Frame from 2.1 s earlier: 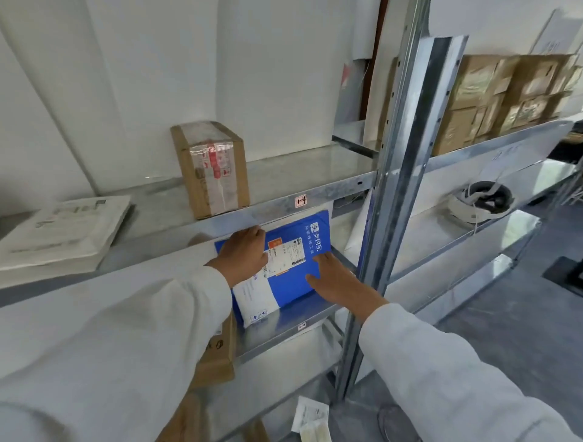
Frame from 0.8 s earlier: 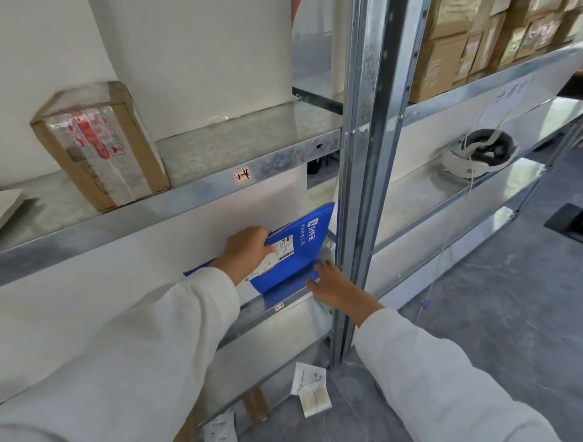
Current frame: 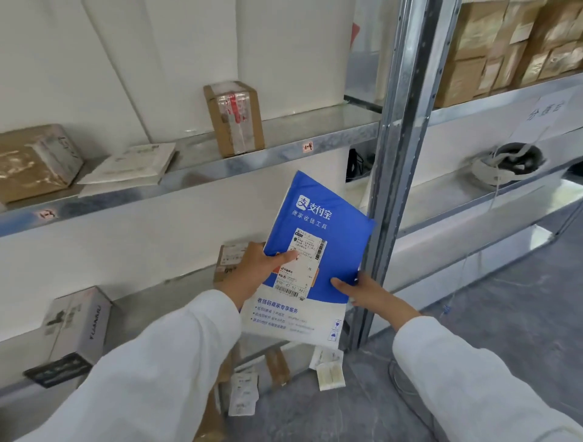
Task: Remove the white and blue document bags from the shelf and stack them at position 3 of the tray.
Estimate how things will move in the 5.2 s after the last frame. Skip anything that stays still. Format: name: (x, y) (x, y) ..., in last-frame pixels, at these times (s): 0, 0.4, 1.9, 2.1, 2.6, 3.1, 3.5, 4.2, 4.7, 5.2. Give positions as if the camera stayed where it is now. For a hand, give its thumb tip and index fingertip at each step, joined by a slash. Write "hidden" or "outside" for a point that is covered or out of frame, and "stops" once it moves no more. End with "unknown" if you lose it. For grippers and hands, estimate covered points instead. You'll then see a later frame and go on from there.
blue and white document bags: (308, 262) (231, 376) hidden hidden hidden hidden hidden hidden hidden hidden
left hand: (298, 251)/(292, 251) (196, 380)/(191, 373) unknown
right hand: (330, 276)/(337, 268) (262, 387)/(270, 368) outside unknown

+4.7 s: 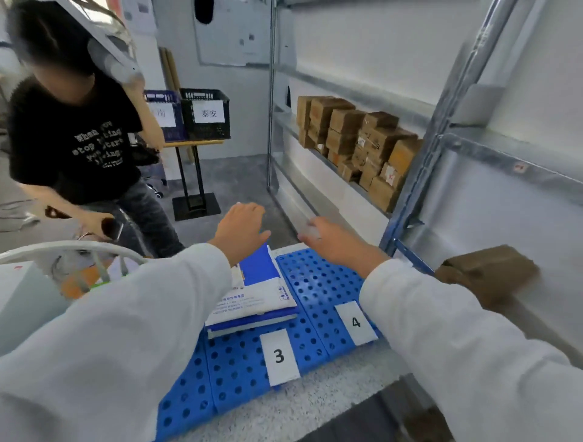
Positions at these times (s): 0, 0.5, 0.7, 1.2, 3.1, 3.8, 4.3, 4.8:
left hand: (269, 229)/(261, 213) (511, 366)/(500, 341) outside outside outside outside outside (359, 410)/(330, 373)
right hand: (299, 235)/(308, 222) (572, 426)/(580, 385) outside outside outside outside outside outside

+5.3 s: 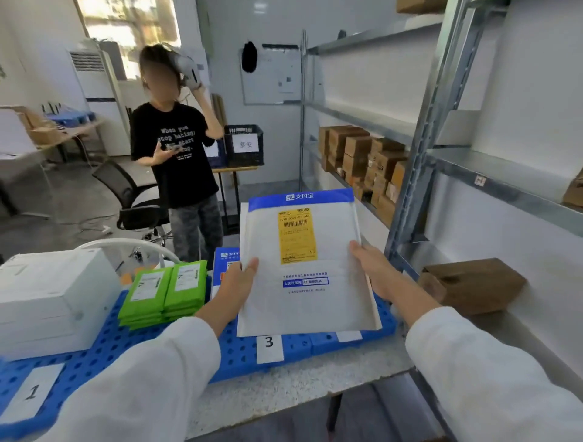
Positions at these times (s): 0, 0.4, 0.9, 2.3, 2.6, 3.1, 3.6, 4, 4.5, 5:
white document bags with yellow label: (305, 264) (273, 261) (246, 253) (244, 268) (244, 268) (244, 268) (244, 268) (244, 268) hidden hidden
left hand: (254, 255)/(255, 267) (232, 257)/(231, 262) (218, 251)/(215, 253) (261, 245)/(262, 230) (297, 224)/(301, 205) (355, 293)/(368, 264) outside outside outside outside
right hand: (352, 239)/(344, 245) (308, 239)/(309, 249) (275, 239)/(280, 246) (287, 253)/(300, 242) (318, 234)/(334, 221) (387, 317)/(412, 296) outside outside outside outside

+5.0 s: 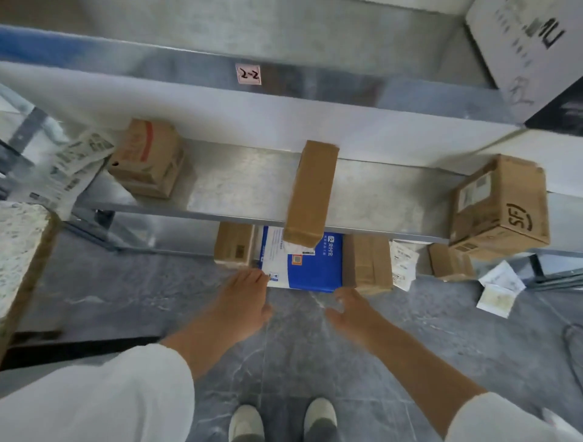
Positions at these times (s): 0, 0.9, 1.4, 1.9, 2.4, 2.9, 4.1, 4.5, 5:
blue and white document bags with orange QR code: (302, 261) (302, 261) (301, 268) (301, 334) (361, 428) outside hidden hidden hidden
left hand: (273, 297)/(270, 272) (287, 262)/(285, 249) (278, 265)/(277, 259) (272, 277)/(271, 273) (310, 354)/(302, 376) outside unknown
right hand: (328, 306)/(333, 297) (301, 277)/(302, 284) (305, 280)/(309, 276) (340, 334)/(333, 327) (428, 428)/(398, 400) outside unknown

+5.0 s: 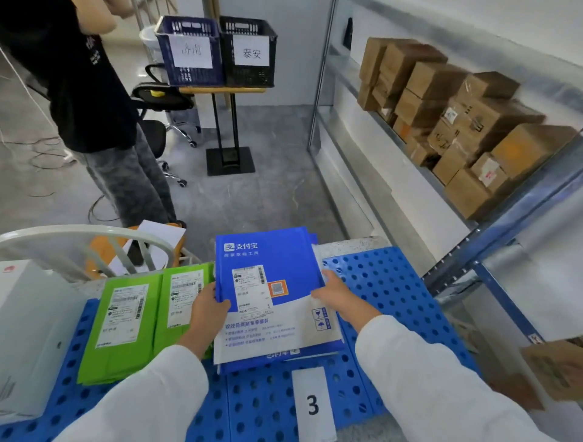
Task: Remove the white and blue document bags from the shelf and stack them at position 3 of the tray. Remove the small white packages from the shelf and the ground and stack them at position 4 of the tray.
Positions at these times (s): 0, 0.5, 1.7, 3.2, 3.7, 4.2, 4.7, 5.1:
left hand: (228, 299)/(226, 286) (301, 203)/(307, 183) unknown
right hand: (313, 291)/(316, 275) (336, 215)/(347, 192) unknown

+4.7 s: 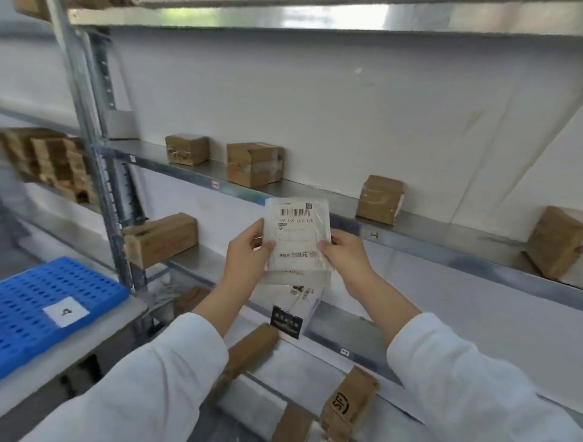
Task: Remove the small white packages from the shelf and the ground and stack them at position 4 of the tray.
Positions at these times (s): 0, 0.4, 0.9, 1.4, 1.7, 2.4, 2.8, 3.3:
small white packages: (297, 241) (93, 281) outside (1, 284) (30, 267) (27, 261) (16, 276) (13, 285)
left hand: (272, 241)/(278, 218) (50, 289)/(48, 260) outside outside outside outside outside outside
right hand: (322, 242)/(314, 230) (124, 278)/(117, 270) outside (31, 272)/(25, 276) (53, 257)/(48, 260) (47, 253)/(42, 253) (36, 267)/(33, 265) (28, 280)/(25, 279)

